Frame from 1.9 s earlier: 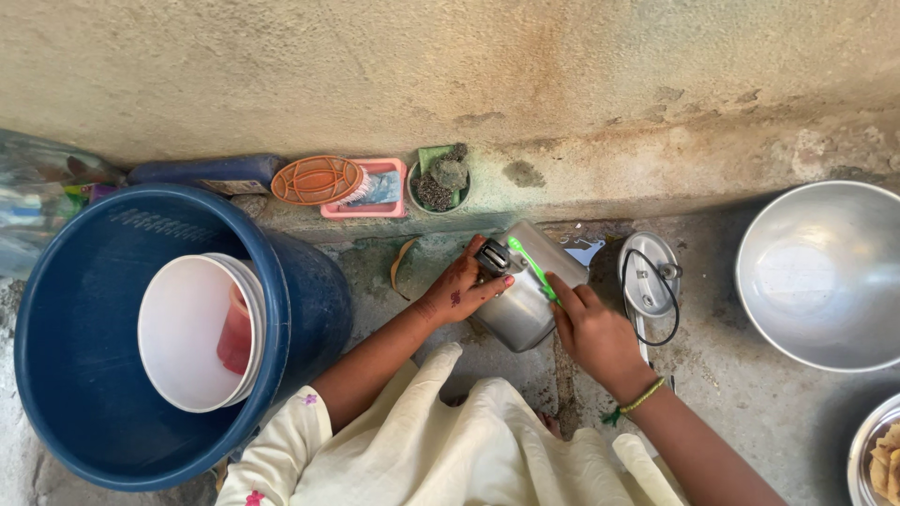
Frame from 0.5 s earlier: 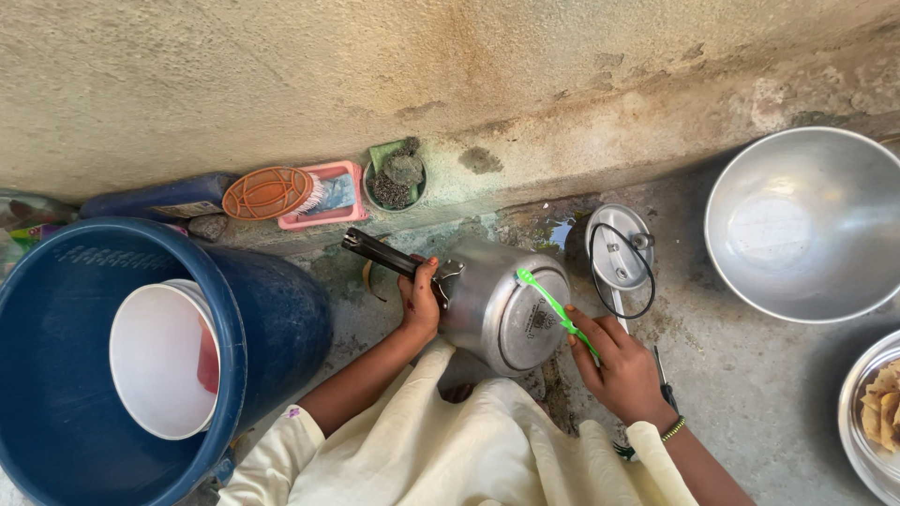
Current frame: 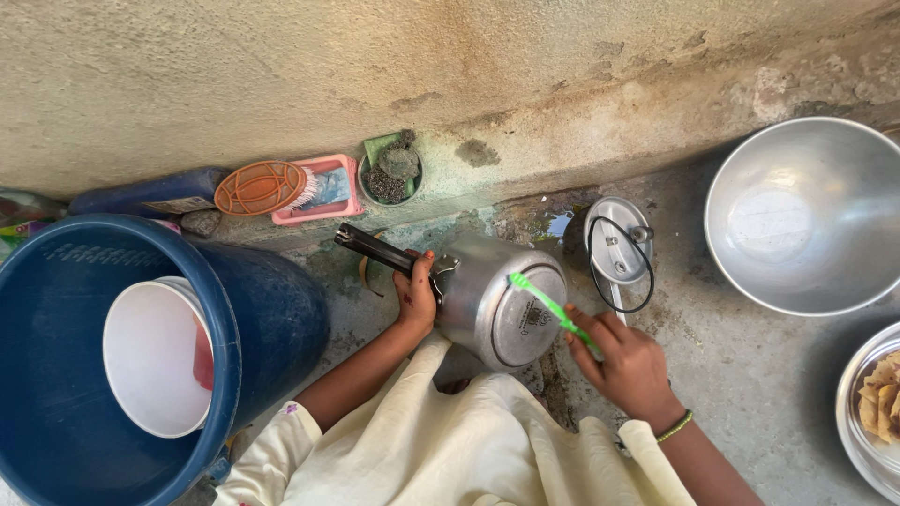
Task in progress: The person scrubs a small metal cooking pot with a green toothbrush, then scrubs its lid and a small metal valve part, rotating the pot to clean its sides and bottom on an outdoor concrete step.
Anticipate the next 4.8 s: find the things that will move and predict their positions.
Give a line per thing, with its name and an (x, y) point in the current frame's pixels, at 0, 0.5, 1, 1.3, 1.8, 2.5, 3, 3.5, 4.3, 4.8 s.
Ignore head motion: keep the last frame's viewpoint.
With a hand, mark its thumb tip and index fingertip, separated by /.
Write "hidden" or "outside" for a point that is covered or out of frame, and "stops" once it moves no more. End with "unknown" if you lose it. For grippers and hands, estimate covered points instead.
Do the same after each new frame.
metal pressure cooker pot with black handle: (496, 299) (498, 299) (501, 284) (502, 282) (503, 276) (498, 270) (497, 272) (500, 270) (499, 274) (503, 277)
green toothbrush: (551, 305) (567, 299) (569, 285) (561, 288) (542, 335) (545, 300) (532, 313) (558, 300) (562, 301) (544, 292)
left hand: (426, 254)/(426, 265) (438, 256)/(435, 267) (437, 241)/(433, 247) (436, 237)/(432, 245) (432, 232)/(430, 245) (420, 234)/(424, 237) (422, 241)/(426, 243) (430, 247)/(432, 253) (428, 252)/(430, 261) (438, 252)/(434, 260)
right hand: (566, 334)/(564, 307) (578, 324)/(581, 299) (585, 313)/(586, 287) (579, 316)/(580, 289) (549, 363)/(551, 343) (556, 345)/(555, 316) (548, 350)/(549, 323) (568, 335)/(569, 308) (570, 335)/(572, 309) (548, 321)/(555, 292)

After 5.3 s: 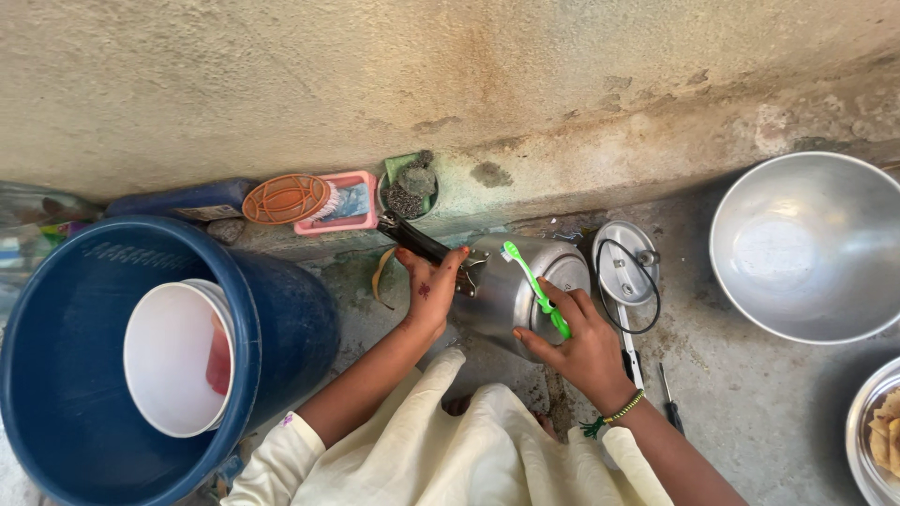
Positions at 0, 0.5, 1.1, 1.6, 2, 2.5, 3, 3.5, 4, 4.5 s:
metal pressure cooker pot with black handle: (512, 294) (522, 293) (527, 293) stops
green toothbrush: (537, 290) (552, 292) (576, 303) (578, 299) (564, 314) (576, 295) (596, 294) (598, 288) (591, 290) (577, 294)
left hand: (460, 252)/(430, 243) (539, 353)/(536, 260) (540, 361)/(516, 255) (538, 361)/(522, 261) stops
right hand: (518, 336)/(542, 283) (529, 333)/(556, 281) (577, 332)/(583, 294) (585, 344)/(582, 309) (573, 363)/(568, 324) (582, 341)/(578, 307) (596, 326)/(594, 295) (599, 320)/(597, 291) (593, 321)/(589, 292) (585, 329)/(577, 296)

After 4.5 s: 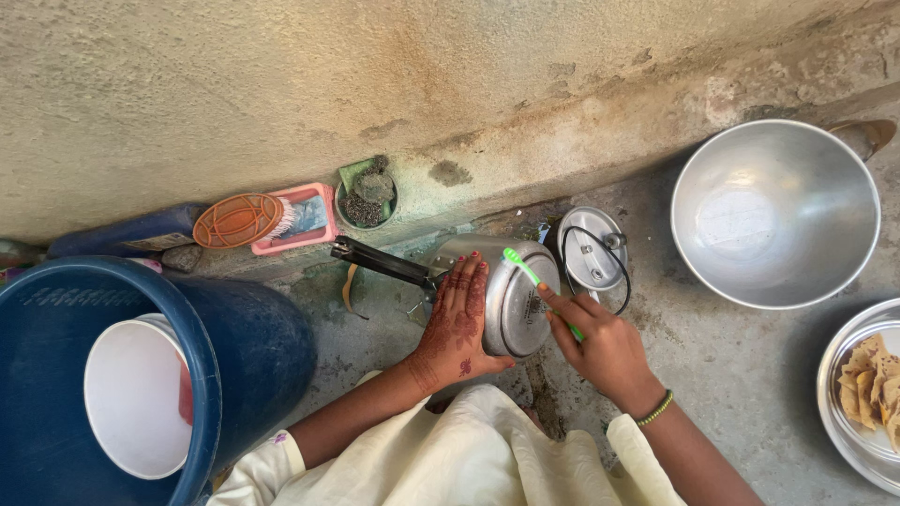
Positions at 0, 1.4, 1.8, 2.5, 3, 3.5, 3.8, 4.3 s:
green toothbrush: (540, 287) (561, 314) (539, 323) (555, 313) (553, 312) (536, 322) (554, 310) (542, 322)
left hand: (510, 363)/(483, 262) (509, 322)/(477, 271) (507, 322)/(476, 271) (504, 324)/(475, 274) stops
right hand: (551, 320)/(540, 289) (562, 344)/(563, 316) (545, 358)/(543, 325) (558, 343)/(556, 313) (557, 343)/(554, 312) (547, 352)/(539, 321) (558, 342)/(557, 309) (549, 350)/(543, 320)

